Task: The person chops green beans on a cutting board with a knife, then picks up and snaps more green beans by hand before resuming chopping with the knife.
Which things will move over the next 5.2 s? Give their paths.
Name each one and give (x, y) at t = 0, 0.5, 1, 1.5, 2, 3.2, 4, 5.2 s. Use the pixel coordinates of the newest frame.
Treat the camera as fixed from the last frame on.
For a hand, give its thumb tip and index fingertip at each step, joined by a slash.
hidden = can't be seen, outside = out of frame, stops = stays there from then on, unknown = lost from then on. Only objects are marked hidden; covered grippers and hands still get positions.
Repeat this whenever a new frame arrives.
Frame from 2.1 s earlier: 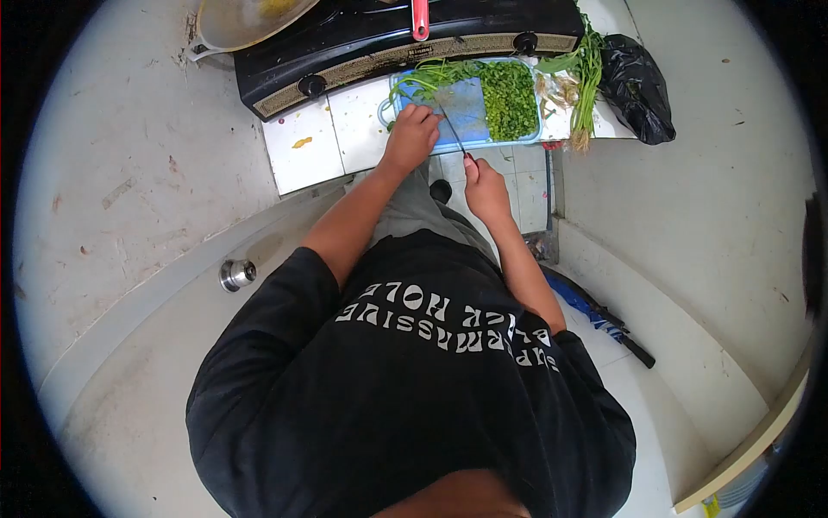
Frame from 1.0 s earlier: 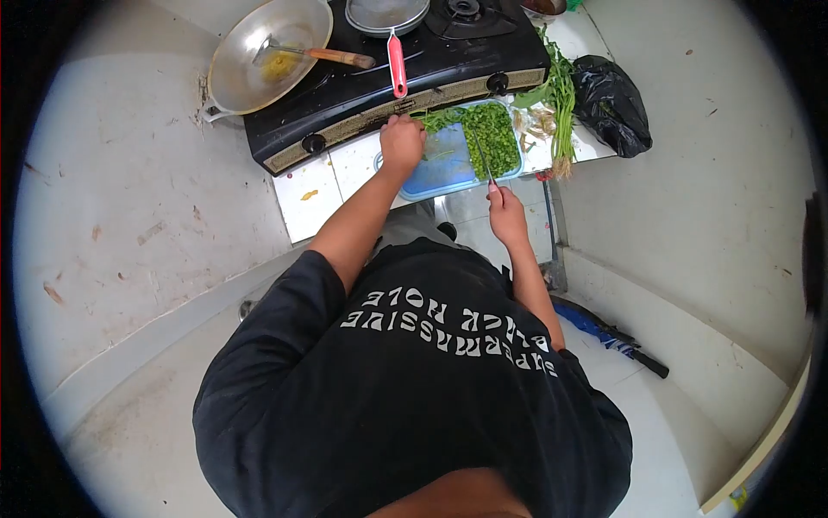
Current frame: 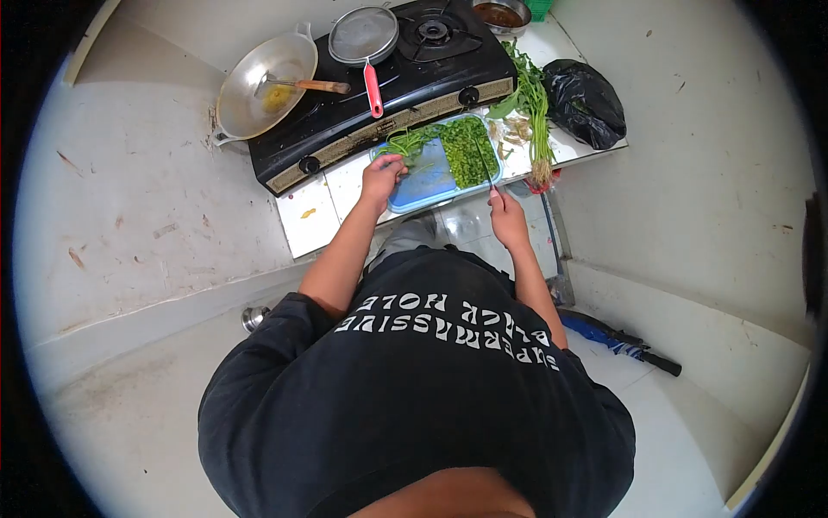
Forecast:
red-handled kitchen knife: (488, 172) (494, 178) (497, 184) (494, 183) (445, 172) (428, 172) (428, 172) hidden
small bunch of green stems: (406, 163) (410, 160) (419, 169) (419, 169) (402, 158) (388, 163) (329, 123) (305, 131)
left hand: (402, 163)/(402, 157) (408, 156)/(410, 145) (418, 174)/(417, 172) (416, 173)/(414, 170) (397, 164)/(395, 160) (383, 169)/(383, 165) (333, 151)/(327, 133) (282, 132)/(291, 125)
right hand: (494, 192)/(492, 203) (499, 194)/(496, 206) (503, 198)/(500, 211) (499, 196)/(498, 209) (459, 187)/(466, 187) (394, 155)/(394, 155) (334, 117)/(342, 117) (322, 122)/(320, 124)

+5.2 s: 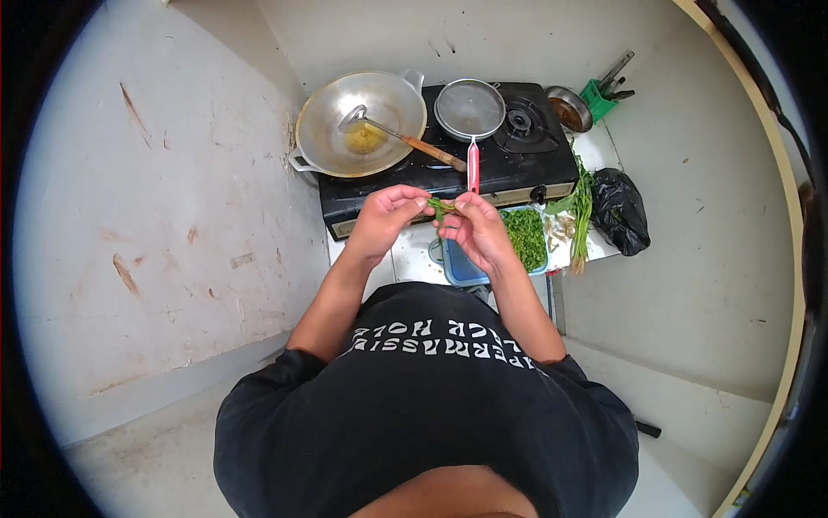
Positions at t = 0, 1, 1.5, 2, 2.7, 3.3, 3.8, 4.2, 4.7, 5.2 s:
red-handled kitchen knife: hidden hidden hidden hidden (498, 249) (505, 244) (515, 238) (519, 246) (501, 278) (522, 264)
small bunch of green stems: (441, 206) (422, 203) (428, 193) (436, 220) (446, 233) (447, 233) (441, 239) (448, 244) (469, 247) (479, 253)
left hand: (422, 200)/(429, 195) (408, 200)/(411, 194) (411, 201)/(414, 195) (426, 207)/(428, 211) (449, 238)/(445, 238) (448, 239)/(444, 238) (441, 244)/(438, 243) (450, 250)/(445, 249) (467, 254)/(462, 252) (477, 259)/(476, 255)
right hand: (457, 201)/(454, 203) (433, 204)/(422, 205) (435, 205)/(430, 208) (458, 226)/(455, 226) (505, 269)/(512, 262) (510, 258)/(518, 257) (525, 251)/(532, 250) (531, 263)/(538, 262) (508, 295)/(511, 294) (523, 276)/(526, 279)

